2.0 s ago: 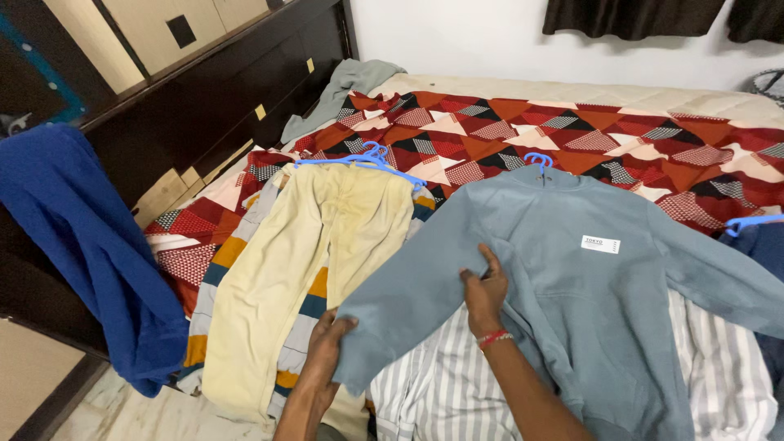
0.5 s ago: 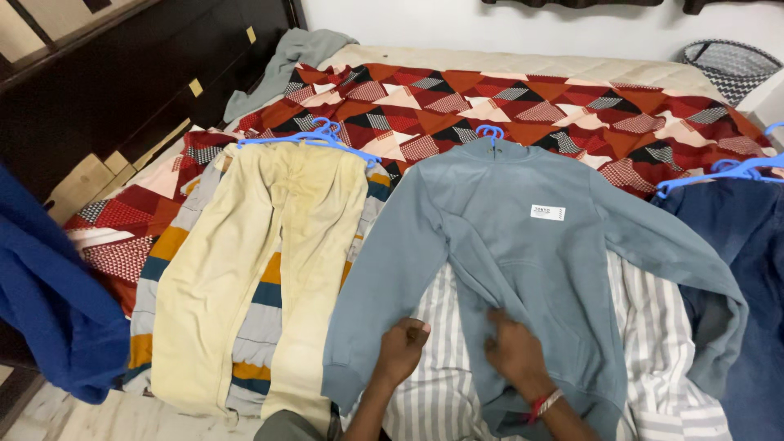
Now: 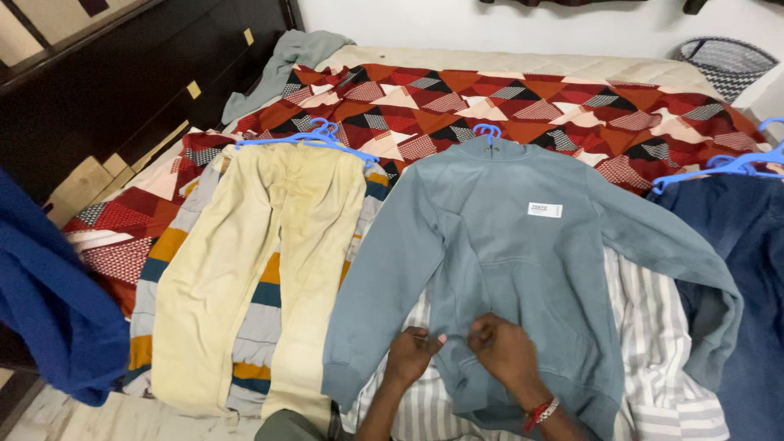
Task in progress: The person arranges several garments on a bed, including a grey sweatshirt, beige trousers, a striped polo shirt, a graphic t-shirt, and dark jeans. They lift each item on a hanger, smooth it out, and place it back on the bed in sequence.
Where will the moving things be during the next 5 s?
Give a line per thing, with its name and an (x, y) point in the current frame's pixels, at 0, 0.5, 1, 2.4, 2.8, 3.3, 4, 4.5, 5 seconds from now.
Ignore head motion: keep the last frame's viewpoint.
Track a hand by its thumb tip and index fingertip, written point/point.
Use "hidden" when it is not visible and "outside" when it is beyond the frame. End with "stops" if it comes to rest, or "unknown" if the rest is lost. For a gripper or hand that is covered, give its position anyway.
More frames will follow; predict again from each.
grey-blue hooded sweatshirt: (524, 276) (519, 270) (509, 278) (512, 264) (499, 276) (498, 276) (491, 273) (500, 272) (490, 269)
left hand: (448, 339)/(425, 334) (426, 330)/(425, 335) (423, 332)/(413, 328) (412, 344)/(406, 309) (404, 392)/(386, 352) (390, 370)/(376, 340) (453, 343)/(426, 288) (456, 347)/(428, 290) (452, 350)/(422, 293)
right hand: (469, 345)/(474, 331) (465, 362)/(465, 329) (490, 403)/(492, 344) (696, 388)/(672, 351) (643, 411)/(647, 403) (627, 372)/(633, 369) (563, 395)/(589, 392) (625, 388)/(634, 348) (724, 339)/(747, 339)

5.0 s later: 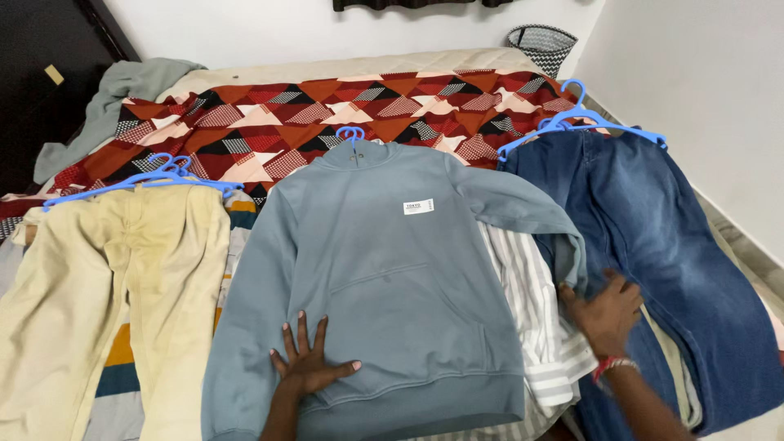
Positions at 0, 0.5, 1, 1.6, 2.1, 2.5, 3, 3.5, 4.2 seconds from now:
right hand: (578, 288)/(595, 282) (661, 264)/(666, 267) (562, 299)/(579, 303) (629, 251)/(638, 258) (532, 326)/(563, 295) (571, 301)/(591, 294) (661, 227)/(676, 217) (578, 312)/(578, 286) (600, 314)/(607, 305)

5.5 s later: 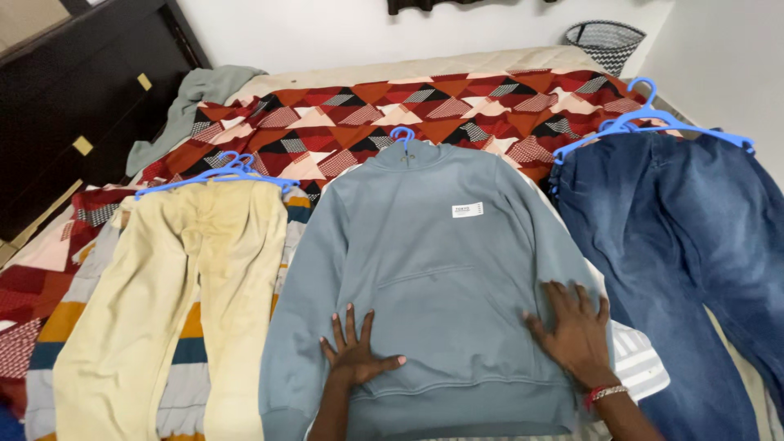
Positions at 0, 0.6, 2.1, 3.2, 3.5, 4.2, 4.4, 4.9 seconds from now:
grey-blue hooded sweatshirt: (435, 279) (424, 267) stops
beige trousers on a blue hanger: (191, 269) (191, 269) (191, 269) (155, 297) (115, 321) (207, 313) (203, 318) (181, 336)
left hand: (405, 364)/(367, 311) (378, 374)/(310, 349) (205, 375)/(197, 372) (226, 386)/(209, 377) outside (210, 406)/(202, 406) (172, 410)/(165, 412) (91, 421)/(80, 419)
right hand: (525, 320)/(546, 286) (519, 353)/(536, 314) (294, 367)/(284, 298) (308, 379)/(298, 308) (314, 350)/(306, 313) (253, 323)/(279, 296) (244, 322)/(259, 304) (174, 331)/(196, 321)

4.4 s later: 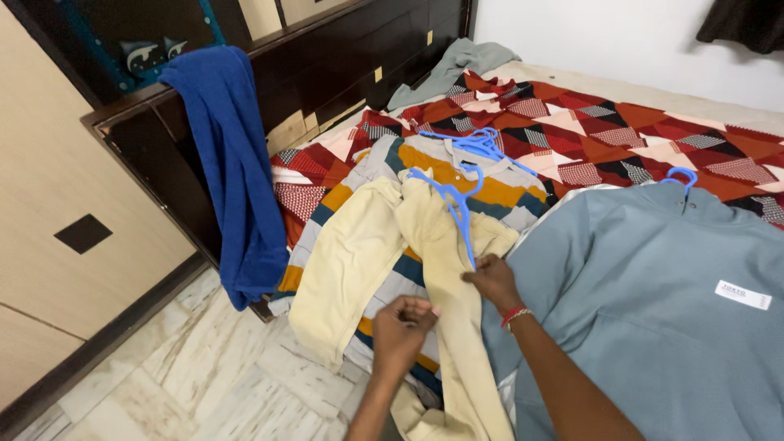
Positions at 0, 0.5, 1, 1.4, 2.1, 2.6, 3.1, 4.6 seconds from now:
beige trousers on a blue hanger: (410, 251) (406, 259) (456, 247) (689, 238) outside outside outside outside
left hand: (438, 312)/(430, 310) (396, 286)/(388, 280) (356, 151)/(314, 128) outside outside unknown
right hand: (465, 275)/(478, 268) (447, 255)/(462, 257) (608, 180)/(646, 174) outside unknown

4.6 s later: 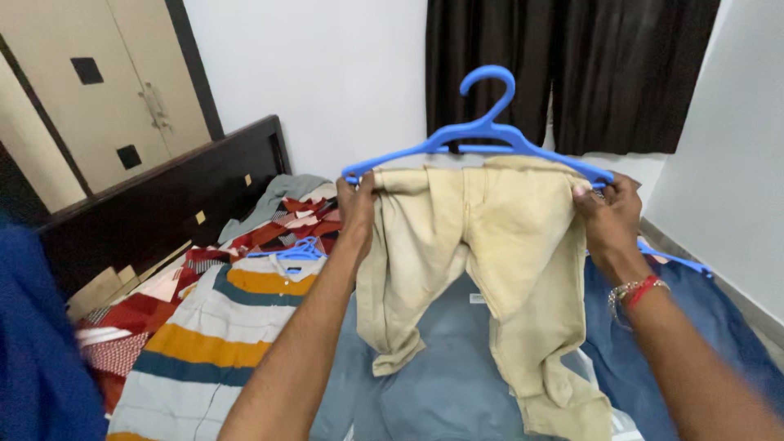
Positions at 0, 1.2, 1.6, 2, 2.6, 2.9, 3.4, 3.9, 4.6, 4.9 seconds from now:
beige trousers on a blue hanger: (475, 263) (466, 417) (470, 425) (467, 427) (462, 424) (460, 430) (465, 431) (466, 429) (478, 382) (494, 322)
left hand: (369, 172)/(361, 171) (380, 438)/(369, 426) (374, 435)/outside outside (359, 426)/(358, 438) (362, 427)/(360, 440) (357, 431)/(352, 440) outside/(370, 421) (357, 353)/(346, 351) (387, 286)/(350, 262)
right hand: (578, 194)/(594, 178) outside outside outside outside/(565, 440) outside (586, 439)/outside (581, 425)/(584, 420) (597, 378)/(626, 346) (621, 259)/(646, 226)

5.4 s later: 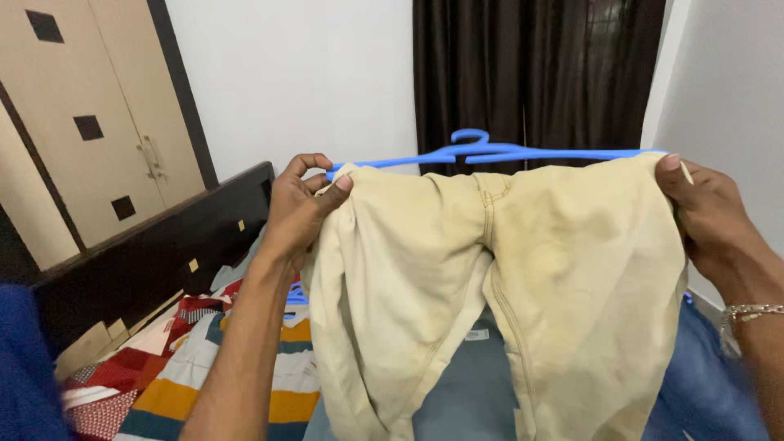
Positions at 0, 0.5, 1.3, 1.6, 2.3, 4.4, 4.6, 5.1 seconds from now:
beige trousers on a blue hanger: (492, 282) (491, 240) (493, 168) (493, 177) (630, 194) outside outside (715, 366)
left hand: (349, 182)/(332, 166) (354, 153)/(335, 94) (313, 43)/(318, 23) (307, 99)/(322, 66) (478, 86)/(457, 86) outside outside (598, 335)/(578, 328)
right hand: (665, 151)/(630, 179) (642, 119)/(652, 102) outside outside/(677, 7) outside unknown

